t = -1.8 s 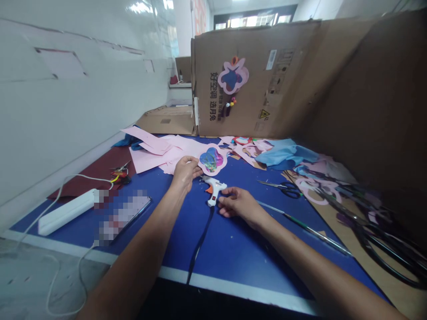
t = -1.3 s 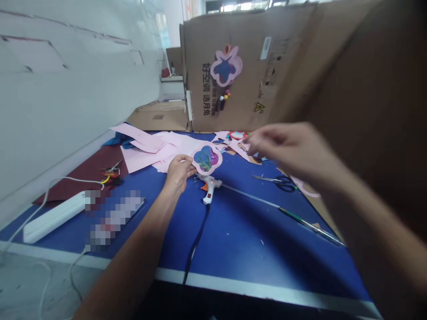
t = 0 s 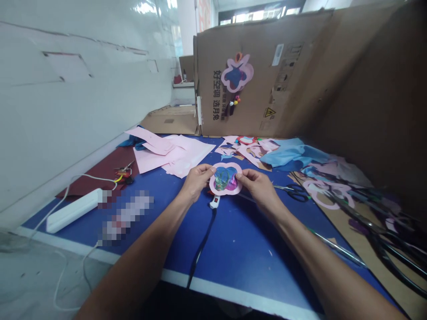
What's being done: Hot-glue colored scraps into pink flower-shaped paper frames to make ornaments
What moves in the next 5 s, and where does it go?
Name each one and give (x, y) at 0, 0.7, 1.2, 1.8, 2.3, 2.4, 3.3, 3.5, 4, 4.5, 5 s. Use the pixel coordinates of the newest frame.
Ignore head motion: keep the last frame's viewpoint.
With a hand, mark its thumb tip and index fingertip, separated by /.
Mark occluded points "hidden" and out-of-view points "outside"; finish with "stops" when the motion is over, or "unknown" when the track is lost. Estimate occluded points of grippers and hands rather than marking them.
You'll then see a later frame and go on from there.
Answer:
pink paper flower frame with blue and purple center: (225, 179) (225, 193) (230, 185) (230, 178) (229, 175) (227, 175) (232, 190) (232, 191) (232, 195) stops
left hand: (220, 169)/(214, 174) (226, 177)/(220, 182) (225, 171)/(221, 180) (220, 173)/(217, 179) (220, 173)/(216, 177) (218, 171)/(214, 176) (228, 176)/(222, 180) (228, 178)/(223, 182) (231, 180)/(227, 183) (229, 180)/(225, 183) (234, 181)/(229, 186)
right hand: (231, 174)/(235, 181) (226, 179)/(230, 173) (233, 176)/(237, 179) (239, 171)/(241, 176) (240, 172)/(243, 177) (238, 174)/(241, 179) (237, 174)/(240, 179) (236, 173)/(237, 178) (233, 176)/(235, 182) (232, 175)/(234, 182) (229, 177)/(234, 184)

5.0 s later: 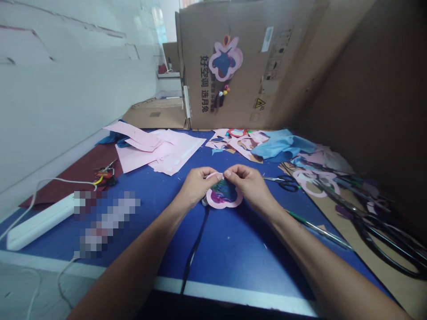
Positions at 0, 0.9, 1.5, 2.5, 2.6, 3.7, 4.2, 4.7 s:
pink paper flower frame with blue and purple center: (224, 190) (224, 181) (229, 181) (226, 165) (225, 164) (225, 154) (222, 151) (221, 151)
left hand: (226, 176)/(221, 180) (221, 165)/(219, 171) (221, 167)/(218, 175) (219, 162)/(215, 170) (217, 161)/(214, 170) (220, 163)/(216, 171) (215, 161)/(213, 169) (214, 161)/(212, 169)
right hand: (221, 171)/(226, 178) (227, 163)/(229, 171) (231, 162)/(234, 170) (236, 162)/(241, 173) (234, 163)/(239, 174) (231, 166)/(234, 173) stops

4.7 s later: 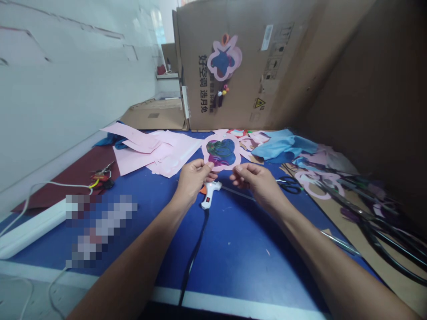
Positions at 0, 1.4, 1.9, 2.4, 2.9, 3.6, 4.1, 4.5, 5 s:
pink paper flower frame with blue and purple center: (221, 152) (223, 161) (229, 156) (229, 156) (223, 161) (214, 158) (215, 160) (216, 162) (221, 158)
left hand: (213, 163)/(212, 171) (219, 170)/(217, 171) (217, 164)/(215, 170) (217, 164)/(214, 170) (221, 165)/(216, 169) (215, 162)/(213, 163) (217, 164)/(214, 162) (213, 162)/(212, 157) (221, 163)/(216, 153)
right hand: (234, 166)/(234, 174) (230, 169)/(233, 170) (236, 164)/(240, 169) (236, 165)/(239, 169) (232, 168)/(236, 173) (229, 175)/(232, 165) (229, 175)/(226, 167) (232, 170)/(231, 168) (233, 168)/(235, 171)

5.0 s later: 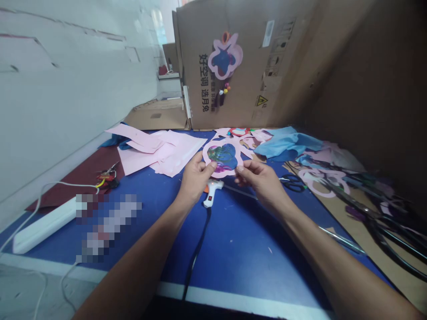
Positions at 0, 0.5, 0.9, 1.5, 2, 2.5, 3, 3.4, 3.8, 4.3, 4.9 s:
pink paper flower frame with blue and purple center: (222, 157) (226, 153) (227, 154) (233, 151) (232, 152) (232, 151) (228, 155) stops
left hand: (223, 162)/(218, 152) (222, 165)/(218, 171) (222, 167)/(222, 171) (222, 164)/(222, 172) (221, 161)/(221, 172) (219, 164)/(223, 171) (223, 165)/(221, 169) stops
right hand: (234, 167)/(237, 170) (235, 165)/(237, 171) (235, 166)/(237, 172) (241, 160)/(243, 168) (240, 161)/(242, 169) (240, 162)/(241, 168) (236, 165)/(238, 170) (231, 171)/(234, 162) (232, 171)/(240, 150) (234, 171)/(233, 160) (236, 167)/(237, 161)

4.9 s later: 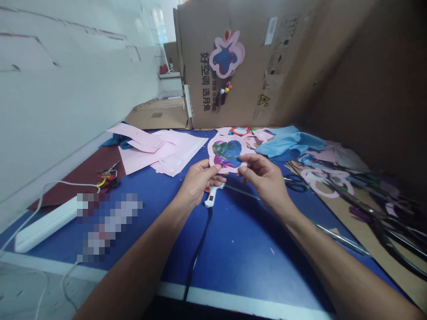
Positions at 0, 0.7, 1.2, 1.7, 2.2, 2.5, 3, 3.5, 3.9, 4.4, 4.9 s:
pink paper flower frame with blue and purple center: (227, 154) (229, 156) (230, 160) (230, 162) (230, 165) (230, 166) (232, 167) (232, 166) (233, 166) (231, 168) (237, 176)
left hand: (224, 164)/(222, 168) (225, 166)/(220, 170) (225, 163)/(216, 173) (220, 162)/(216, 171) (222, 162)/(214, 172) (224, 163)/(214, 172) (224, 163)/(214, 173) (221, 163)/(216, 169) (224, 162)/(217, 169) (227, 165)/(216, 173) (233, 170)/(224, 175)
right hand: (237, 166)/(238, 160) (238, 165)/(247, 155) (236, 166)/(239, 160) (235, 168)/(238, 165) (235, 168)/(238, 166) (235, 167)/(239, 172) (236, 167)/(237, 171) (237, 164)/(239, 171) (237, 164)/(239, 171) (235, 166)/(234, 167) (237, 163)/(237, 167)

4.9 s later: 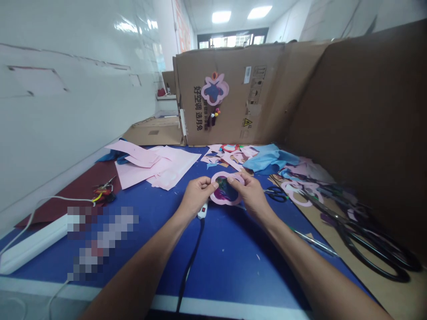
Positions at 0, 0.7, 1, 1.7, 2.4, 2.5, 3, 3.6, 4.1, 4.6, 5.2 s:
pink paper flower frame with blue and purple center: (226, 188) (222, 198) (220, 198) (221, 197) (219, 197) (218, 199) (218, 198) (220, 194) (220, 191) (219, 192) (220, 195)
right hand: (226, 177)/(227, 180) (218, 184)/(220, 187) (219, 183)/(221, 187) (219, 184)/(222, 187) (220, 181)/(223, 187) (219, 181)/(223, 187) (220, 182)/(223, 188) (225, 177)/(227, 183) (227, 176)/(230, 184) (226, 178)/(228, 185) (222, 180)/(225, 186)

